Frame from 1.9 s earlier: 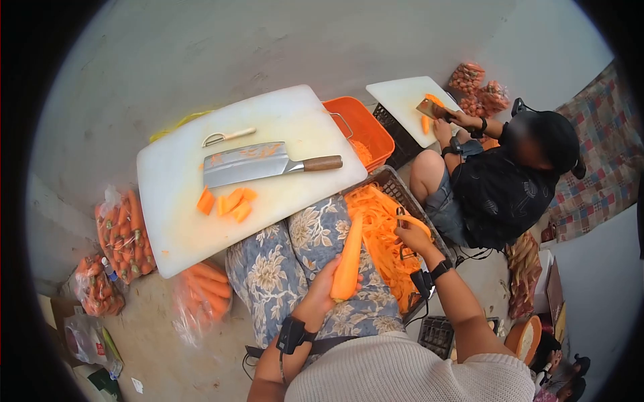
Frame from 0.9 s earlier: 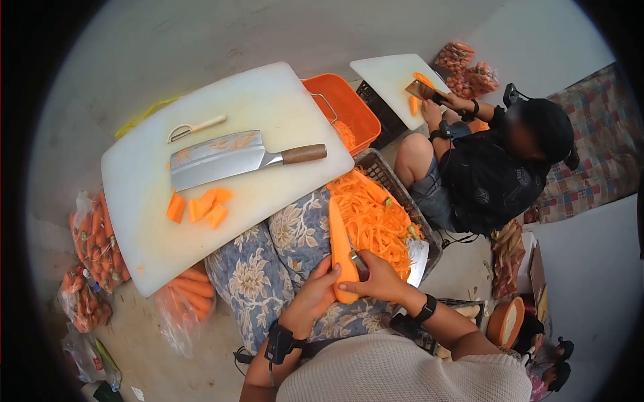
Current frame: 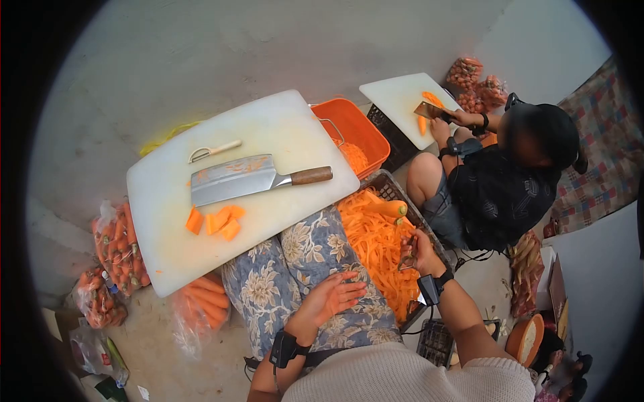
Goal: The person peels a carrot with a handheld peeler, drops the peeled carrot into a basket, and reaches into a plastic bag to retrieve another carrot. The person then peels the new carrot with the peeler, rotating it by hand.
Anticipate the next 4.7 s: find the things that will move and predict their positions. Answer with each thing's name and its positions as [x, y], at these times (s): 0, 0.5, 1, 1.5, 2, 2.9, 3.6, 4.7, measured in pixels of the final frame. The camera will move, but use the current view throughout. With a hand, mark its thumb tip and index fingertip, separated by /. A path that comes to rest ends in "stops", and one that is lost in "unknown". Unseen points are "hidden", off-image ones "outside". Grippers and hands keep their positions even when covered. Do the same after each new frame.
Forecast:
open clear plastic bag of carrots: [200, 310] [200, 310] [193, 314] [187, 311] [182, 316] [190, 305] [192, 307] [202, 313]
left hand: [339, 275]/[356, 275] [292, 280]/[310, 276] [198, 346]/[200, 341] [212, 319]/[215, 312] [189, 353]/[191, 347] [189, 301]/[188, 301] [191, 304]/[190, 303] [166, 391]/[161, 390]
right hand: [411, 231]/[404, 236] [372, 273]/[375, 279] [385, 264]/[388, 271] [380, 264]/[371, 272] [377, 275]/[373, 273] [390, 288]/[385, 279] [378, 275]/[374, 275] [380, 275]/[384, 273]

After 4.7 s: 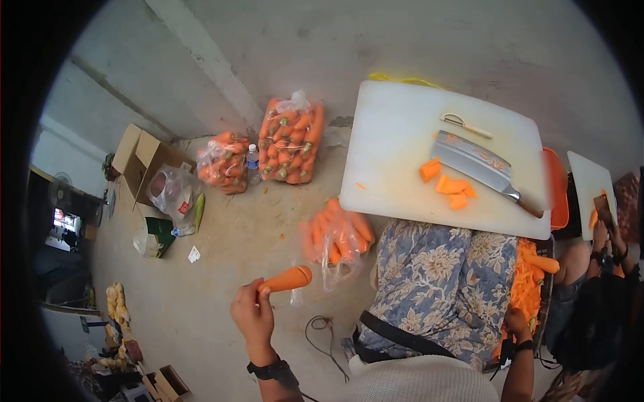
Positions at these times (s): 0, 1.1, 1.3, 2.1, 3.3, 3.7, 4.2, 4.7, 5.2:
large cracked carrot: [285, 280] [537, 293] [520, 289] [519, 293] [514, 303] [513, 304] [513, 307] [517, 298] [517, 290]
metal peeler: hidden [544, 323] [556, 314] [540, 292] [533, 274] [533, 270] [533, 277] [535, 299] [530, 284]
left hand: [267, 289]/[261, 283] [536, 289]/[543, 303] [513, 279]/[526, 292] [514, 285]/[520, 299] [516, 288]/[515, 302] [516, 289]/[515, 306] [514, 293]/[513, 310] [514, 288]/[520, 297] [517, 285]/[524, 292]
right hand: [502, 318]/[505, 318] [534, 321]/[538, 308] [543, 314]/[546, 303] [533, 286]/[549, 280] [528, 270]/[531, 269] [532, 266]/[531, 266] [537, 271]/[531, 272] [533, 295]/[540, 286] [525, 284]/[533, 275]

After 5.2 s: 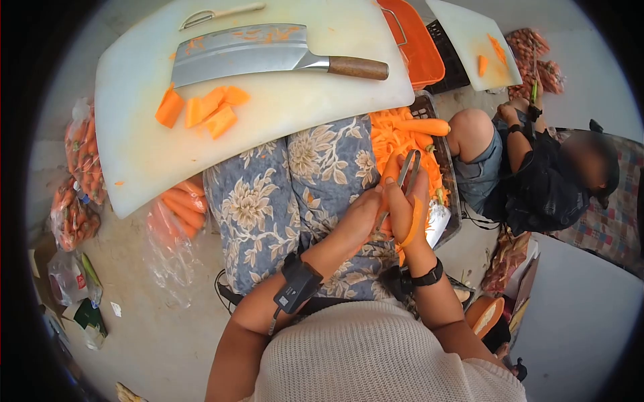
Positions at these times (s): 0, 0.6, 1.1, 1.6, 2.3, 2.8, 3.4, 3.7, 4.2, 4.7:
large cracked carrot: [385, 192] [387, 194] [388, 217] [389, 207] [388, 204] [379, 198] [381, 212] [380, 210] [383, 215] [376, 203]
metal peeler: [404, 178] [402, 177] [405, 168] [404, 158] [427, 167] [398, 191] [404, 152] [403, 142] [404, 160] [419, 204]
left hand: [381, 187]/[399, 189] [379, 188]/[395, 194] [379, 195]/[391, 205] [380, 191]/[392, 203] [374, 188]/[397, 200] [371, 187]/[389, 191] [373, 186]/[390, 204] [372, 184]/[389, 205] [374, 192]/[393, 215] [362, 180]/[390, 195]
right hand: [393, 183]/[404, 163] [392, 179]/[401, 173] [398, 169]/[403, 168] [398, 153]/[394, 151] [419, 164]/[414, 163] [381, 195]/[405, 171] [394, 152]/[401, 145] [396, 141]/[398, 138] [400, 153]/[394, 157] [407, 204]/[424, 178]

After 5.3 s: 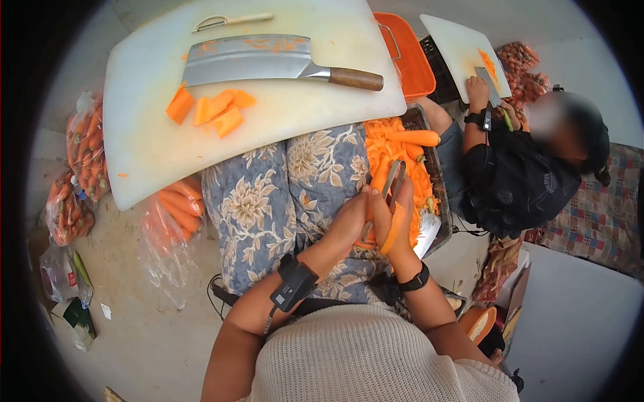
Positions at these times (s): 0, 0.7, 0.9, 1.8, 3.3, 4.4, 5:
large cracked carrot: [374, 196] [373, 221] [376, 219] [378, 196] [380, 217] [371, 210] [372, 205]
metal peeler: [389, 189] [393, 156] [394, 153] [391, 189] [389, 166] [393, 188] [390, 184]
left hand: [366, 187]/[384, 193] [367, 195]/[380, 210] [370, 194]/[384, 209] [366, 191]/[382, 194] [374, 199]/[383, 202] [364, 191]/[383, 197] [365, 190]/[381, 193]
right hand: [375, 193]/[394, 171] [383, 156]/[391, 149] [388, 150]/[388, 149] [376, 195]/[398, 176] [391, 152]/[386, 157] [380, 194]/[394, 175] [377, 191]/[391, 176]

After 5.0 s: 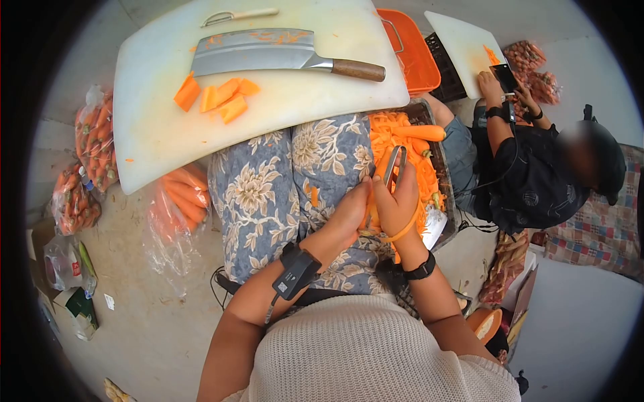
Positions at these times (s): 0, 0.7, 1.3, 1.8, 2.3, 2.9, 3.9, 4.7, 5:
large cracked carrot: [375, 194] [378, 208] [382, 207] [376, 199] [375, 197] [378, 205] [372, 197] [379, 205] [380, 206]
metal peeler: [392, 172] [401, 148] [409, 155] [423, 185] [390, 177] [404, 145] [390, 177] [398, 145] [397, 143]
left hand: [368, 178]/[384, 183] [371, 183]/[387, 194] [374, 186]/[388, 201] [371, 180]/[386, 191] [367, 179]/[387, 188] [364, 175]/[386, 201] [369, 180]/[386, 188] [366, 175]/[388, 200] [368, 176]/[387, 201]
right hand: [379, 178]/[393, 164] [388, 152]/[394, 148] [395, 160]/[402, 152] [419, 176]/[427, 169] [378, 181]/[394, 165] [393, 144]/[397, 143] [378, 184]/[391, 166] [387, 146]/[393, 143] [389, 142]/[391, 149]

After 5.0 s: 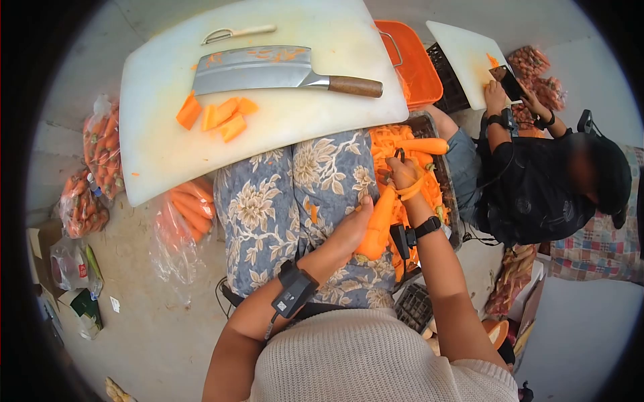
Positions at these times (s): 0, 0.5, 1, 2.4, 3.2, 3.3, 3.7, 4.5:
metal peeler: [397, 159] [416, 190] [399, 198] [399, 167] [399, 206] [397, 200] [398, 178] [411, 185]
left hand: [365, 195]/[386, 218] [358, 196]/[385, 214] [354, 197]/[381, 203] [363, 197]/[386, 212] [358, 199]/[385, 203] [357, 198]/[385, 203] [365, 204]/[377, 211] [369, 203]/[387, 219]
right hand: [390, 157]/[391, 164] [408, 186]/[409, 187] [384, 207]/[403, 184] [391, 164]/[388, 168] [385, 213]/[400, 194] [380, 209]/[399, 192] [388, 181]/[398, 178] [401, 179]/[404, 182]

